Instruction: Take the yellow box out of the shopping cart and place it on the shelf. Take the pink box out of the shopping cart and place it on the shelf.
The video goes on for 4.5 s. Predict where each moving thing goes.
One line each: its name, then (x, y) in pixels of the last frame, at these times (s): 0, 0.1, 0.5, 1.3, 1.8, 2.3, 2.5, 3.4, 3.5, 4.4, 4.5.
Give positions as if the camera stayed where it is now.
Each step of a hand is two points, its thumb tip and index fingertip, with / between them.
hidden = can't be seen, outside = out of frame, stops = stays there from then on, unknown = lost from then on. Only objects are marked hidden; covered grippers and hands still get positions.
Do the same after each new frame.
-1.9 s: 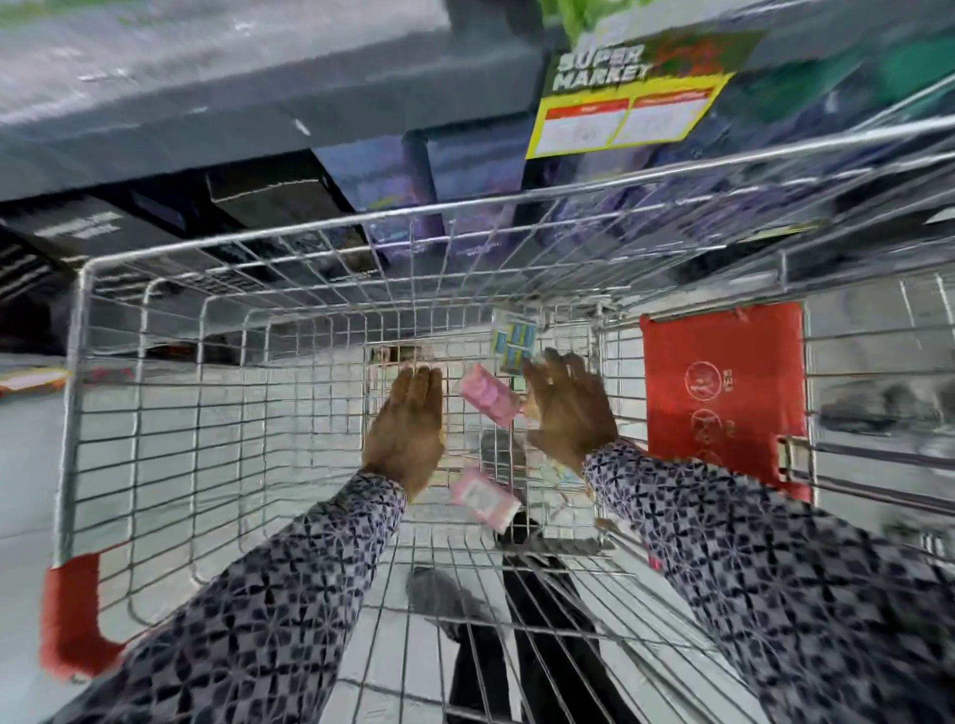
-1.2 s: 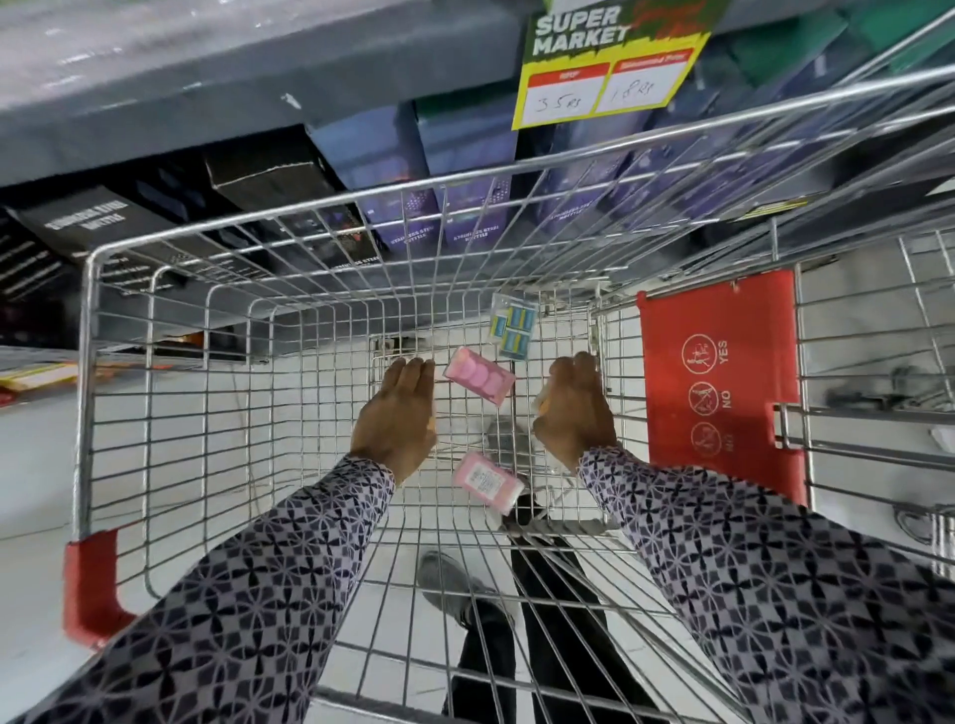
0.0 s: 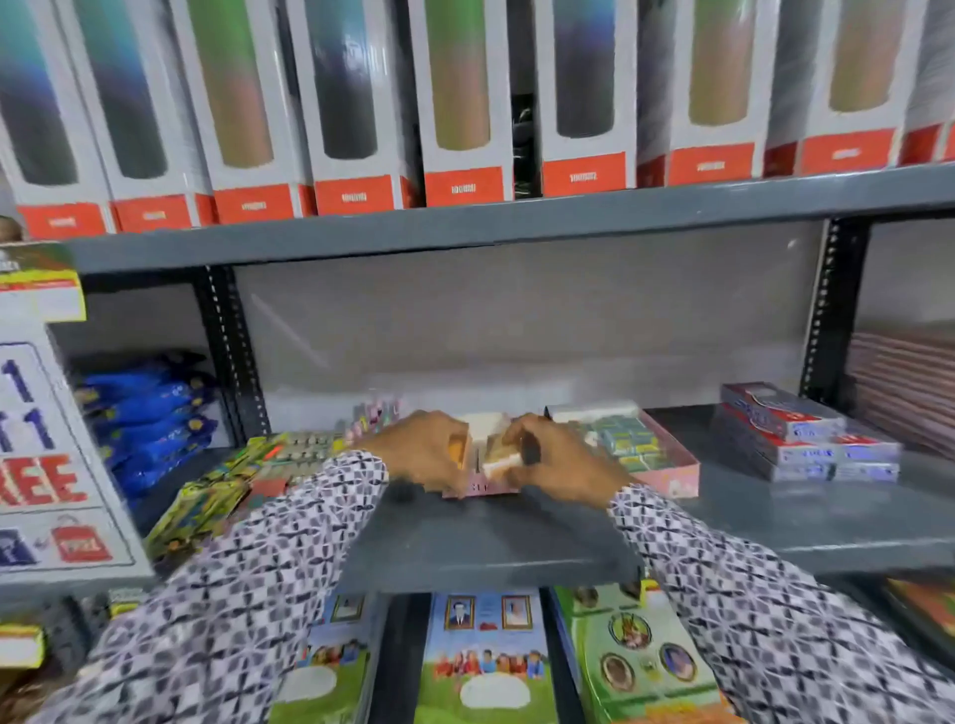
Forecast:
pink small box: outside outside outside outside outside outside outside hidden hidden (427, 599) (440, 521)
pink small box: outside outside outside outside outside outside outside hidden hidden (568, 615) (551, 531)
left hand: (468, 500)/(462, 457) (471, 501)/(474, 462) (447, 475)/(462, 453) outside/(488, 693) outside outside outside outside outside (461, 659)/(447, 513) (473, 583)/(454, 455)
right hand: (501, 488)/(504, 452) (498, 491)/(497, 459) (511, 468)/(496, 462) outside outside outside outside outside outside (572, 666)/(549, 548) (560, 585)/(543, 486)

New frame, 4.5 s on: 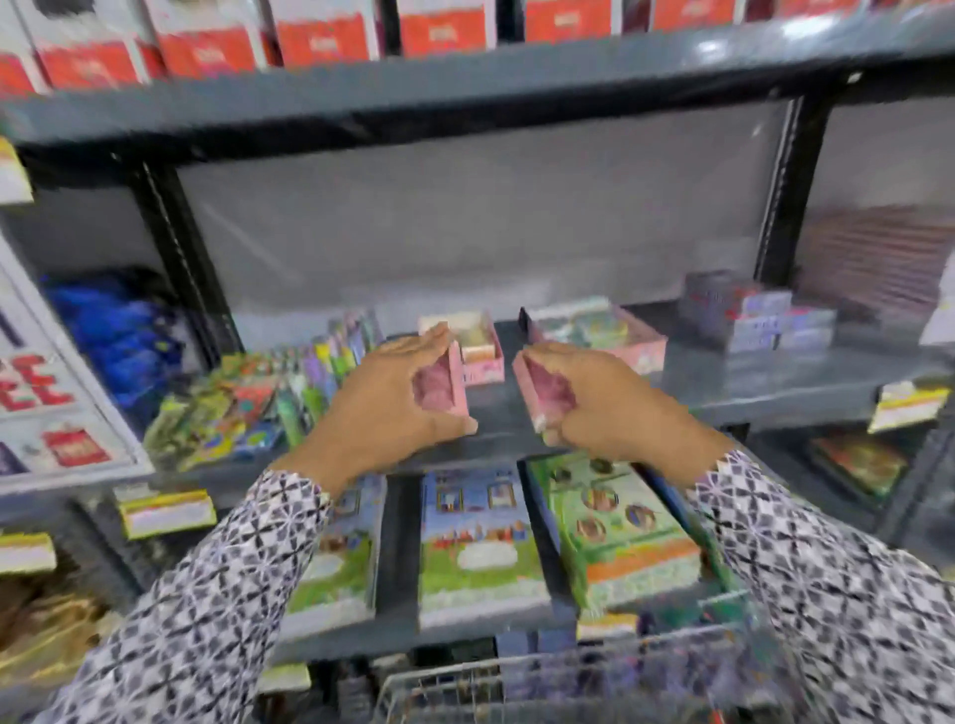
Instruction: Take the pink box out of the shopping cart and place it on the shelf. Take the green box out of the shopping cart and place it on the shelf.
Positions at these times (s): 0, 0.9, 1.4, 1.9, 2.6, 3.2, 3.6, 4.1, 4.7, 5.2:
pink small box: (442, 384) (440, 341) stops
pink small box: (542, 391) (475, 336) stops
green and blue small box: outside outside outside outside outside outside outside (520, 452) (586, 338) (585, 344)
green and blue small box: outside outside outside outside outside outside outside (639, 508) (645, 310) (631, 328)
left hand: (477, 432)/(446, 332) (445, 340)/(440, 328) (436, 373)/(435, 340) outside/(540, 685) outside outside outside (483, 478)/(498, 462) (569, 343)/(585, 338) (573, 342)/(583, 336)
right hand: (551, 434)/(531, 356) (493, 337)/(476, 331) (499, 400)/(502, 336) outside/(632, 713) outside outside outside (642, 534)/(635, 450) (632, 334)/(624, 323) (615, 337)/(622, 332)

